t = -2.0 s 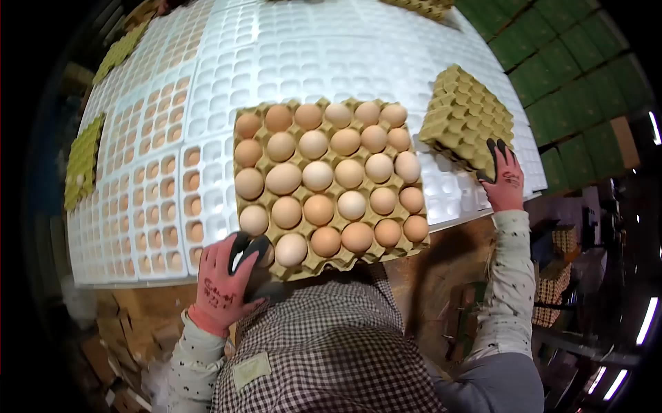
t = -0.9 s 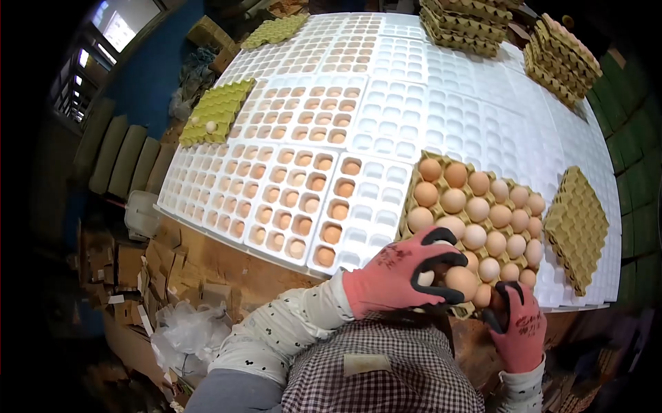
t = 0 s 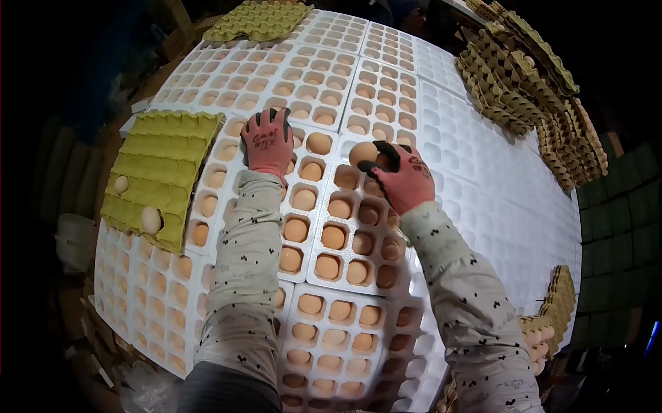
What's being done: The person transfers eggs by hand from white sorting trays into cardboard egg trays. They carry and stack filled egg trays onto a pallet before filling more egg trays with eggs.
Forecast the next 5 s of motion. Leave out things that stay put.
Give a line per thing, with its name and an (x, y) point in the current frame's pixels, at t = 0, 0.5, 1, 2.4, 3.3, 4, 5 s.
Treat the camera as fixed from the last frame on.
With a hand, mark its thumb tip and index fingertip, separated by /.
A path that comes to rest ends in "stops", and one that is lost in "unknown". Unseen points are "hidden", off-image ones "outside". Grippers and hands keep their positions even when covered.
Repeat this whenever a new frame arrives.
handful of eggs: hidden hidden outside (491, 268) (455, 265) stops
handful of eggs: hidden hidden (499, 401) (536, 304) (496, 270) stops
handful of eggs: hidden hidden hidden hidden (512, 393) (533, 370) (460, 233)
handful of eggs: hidden hidden hidden hidden (538, 384) (537, 368) (501, 245)
left hand: (291, 130)/(286, 109) (321, 153)/(321, 126) outside/(497, 408) (493, 282)/(494, 258) (508, 405)/(517, 383) (530, 384)/(536, 374) (462, 223)/(467, 205)
right hand: (372, 167)/(383, 147) (503, 166)/(489, 149) outside/(506, 399) (540, 313)/(543, 293) (540, 394)/(551, 373) (529, 385)/(545, 366) (503, 254)/(508, 239)

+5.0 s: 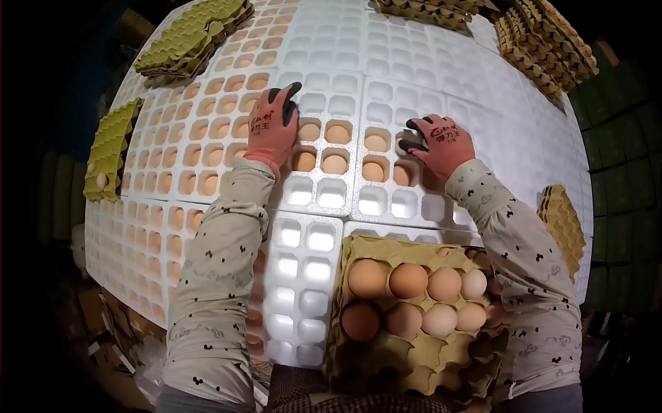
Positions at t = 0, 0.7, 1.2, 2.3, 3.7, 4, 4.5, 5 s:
cardboard egg tray: (419, 315) (419, 315) (419, 315) (419, 315) (419, 315) (419, 315) (412, 316) (574, 266)
handful of eggs: (290, 119) (309, 136) (309, 136) (309, 136) hidden hidden hidden hidden
handful of eggs: hidden (362, 343) (464, 301) (296, 186) hidden (301, 194) (301, 194) hidden
handful of eggs: hidden (531, 345) (514, 313) (406, 201) (402, 203) (402, 203) (402, 203) hidden
handful of eggs: hidden hidden hidden (412, 275) (354, 104) (307, 103) (328, 114) hidden
handful of eggs: hidden hidden hidden (492, 282) (475, 179) (407, 113) (427, 127) hidden
left hand: (299, 109)/(296, 86) (380, 373)/(391, 323) (465, 339)/(485, 315) (293, 182)/(287, 155) (363, 119)/(344, 90) (311, 85)/(306, 72) (308, 376)/(313, 356) outside/(369, 405)
right hand: (410, 150)/(417, 129) (535, 371)/(538, 329) (506, 339)/(527, 309) (418, 215)/(408, 185) (482, 193)/(484, 164) (405, 121)/(405, 99) (507, 349)/(516, 320) (555, 350)/(558, 338)

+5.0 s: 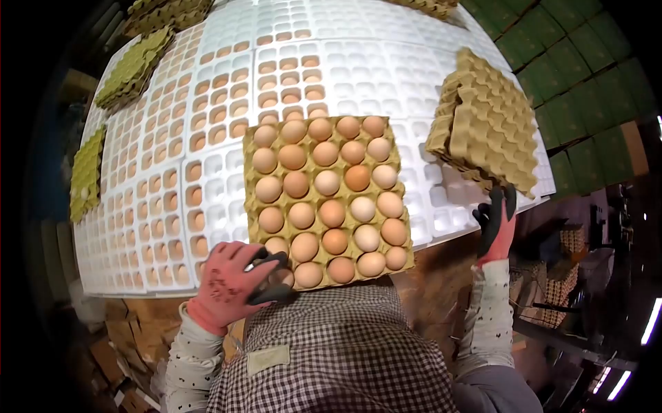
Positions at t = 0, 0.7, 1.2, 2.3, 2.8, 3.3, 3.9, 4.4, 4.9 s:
handful of eggs: (279, 277) (307, 275) (318, 257) (240, 181) (177, 271) (129, 306) (146, 260) (206, 172) (231, 66)
handful of eggs: (385, 261) (377, 263) (417, 222) (256, 114) (171, 190) (86, 185) (402, 202) (383, 178) (272, 50)
brown egg: hidden hidden hidden (283, 135) (196, 166) (89, 167) (85, 176) (81, 183) (81, 183)
left hand: (270, 296)/(274, 262) (307, 297)/(314, 279) (322, 294)/(335, 268) (226, 165)/(250, 158) (149, 277)/(172, 246) (117, 313)/(124, 292) (122, 254)/(139, 231) (183, 159)/(209, 149) (235, 64)/(224, 59)
right hand: (499, 195)/(501, 188) (381, 285)/(384, 249) (405, 249)/(408, 217) (268, 109)/(262, 119) (170, 161)/(170, 183) (81, 189)/(83, 179) (387, 243)/(394, 203) (394, 189)/(389, 162) (269, 54)/(275, 42)

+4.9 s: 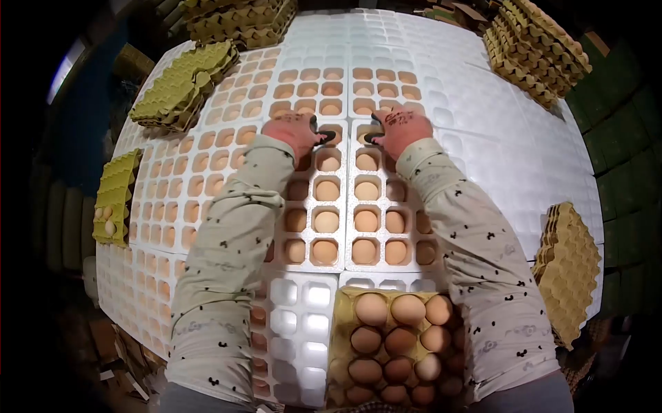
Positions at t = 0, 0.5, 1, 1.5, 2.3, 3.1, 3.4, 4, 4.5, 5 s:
handful of eggs: hidden outside outside outside (269, 386) hidden hidden hidden hidden hidden
handful of eggs: hidden outside outside (485, 391) (308, 398) (295, 340) hidden hidden hidden hidden
handful of eggs: hidden hidden hidden hidden hidden (353, 373) (327, 389) (425, 357) (467, 234) (463, 238)
handful of eggs: hidden hidden hidden hidden hidden (392, 402) outside (495, 363) (497, 250) (496, 245)
left hand: (322, 137)/(306, 121) (310, 341)/(316, 313) outside outside (293, 396)/(285, 379) (351, 393)/(359, 372) outside/(341, 376) (419, 383)/(437, 368) (479, 244)/(475, 224) (520, 175)/(519, 168)
right hand: (373, 139)/(382, 120) (527, 292)/(526, 260) outside (473, 402)/(491, 380) (332, 403)/(307, 387) (393, 410)/(394, 398) outside/(475, 390) (482, 374)/(500, 351) (498, 257)/(506, 238) (534, 250)/(534, 237)

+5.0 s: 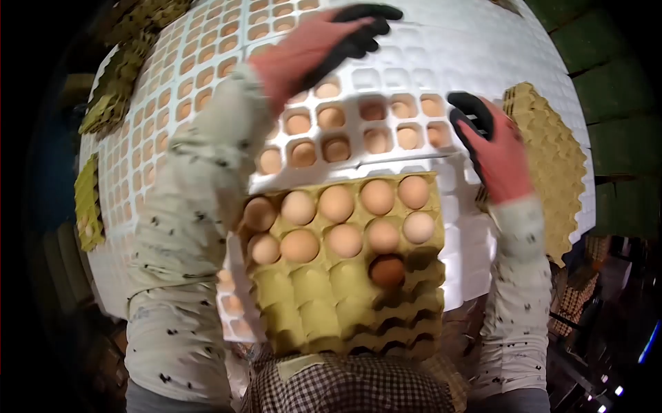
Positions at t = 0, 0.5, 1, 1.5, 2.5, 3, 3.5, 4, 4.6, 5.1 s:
cardboard egg tray: (346, 268) (346, 268) (346, 268) (346, 268) (346, 268) (346, 268) (346, 268) (346, 268) (346, 268) (569, 161)
handful of eggs: hidden (271, 237) (261, 256) (330, 227) (390, 61) (357, 61) (357, 61) hidden hidden hidden
handful of eggs: hidden (379, 284) (429, 242) (409, 227) (417, 57) (412, 58) (412, 58) hidden hidden hidden
handful of eggs: hidden hidden hidden hidden (310, 233) (262, 219) (301, 211) (360, 22) hidden hidden
handful of eggs: hidden hidden hidden hidden (421, 210) (469, 187) (341, 201) (396, 33) (411, 31) hidden
left hand: (380, 20)/(394, 20) (228, 239)/(224, 215) (260, 280)/(253, 241) (320, 276)/(335, 241) (408, 48)/(404, 29) (244, 238)/(244, 200) (295, 246)/(294, 208) (372, 12)/(355, 2) (208, 153)/(220, 136) (251, 397)/(225, 342)
right hand: (457, 117)/(458, 105) (416, 324)/(422, 276) (430, 257)/(436, 218) (424, 235)/(426, 198) (414, 44)/(425, 42) (463, 200)/(461, 163) (344, 235)/(338, 189) (395, 37)/(406, 26) (463, 261)/(465, 219) (589, 243)/(594, 230)

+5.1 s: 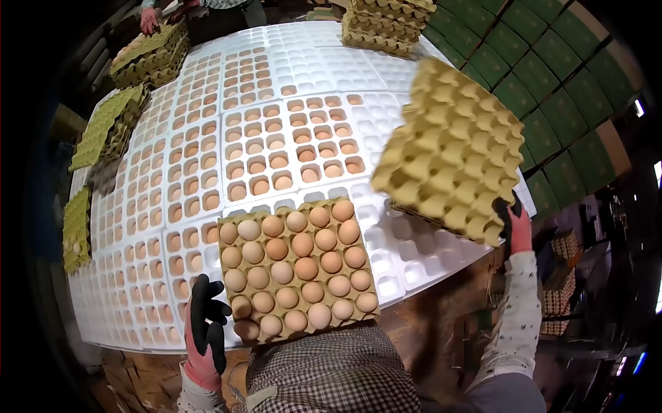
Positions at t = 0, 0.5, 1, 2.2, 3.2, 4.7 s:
stack of empty cardboard egg trays: hidden hidden (192, 217) (144, 278) stops
cardboard egg tray: (455, 150) (445, 176) (186, 199) (138, 274) stops
cardboard egg tray: (298, 271) (291, 273) (292, 293) (427, 219) stops
handful of eggs: hidden hidden hidden (425, 269) (442, 256) (310, 316)
left hand: (213, 321)/(201, 277) (243, 344)/(222, 309) (265, 366)/(255, 334) (398, 260)/(375, 233) (441, 263)/(444, 249) (403, 272)/(408, 240)
right hand: (505, 207)/(509, 197) (485, 210)/(481, 210) (307, 222)/(298, 199) (474, 219)/(475, 201) (473, 255)/(469, 236) (444, 252)/(446, 229)

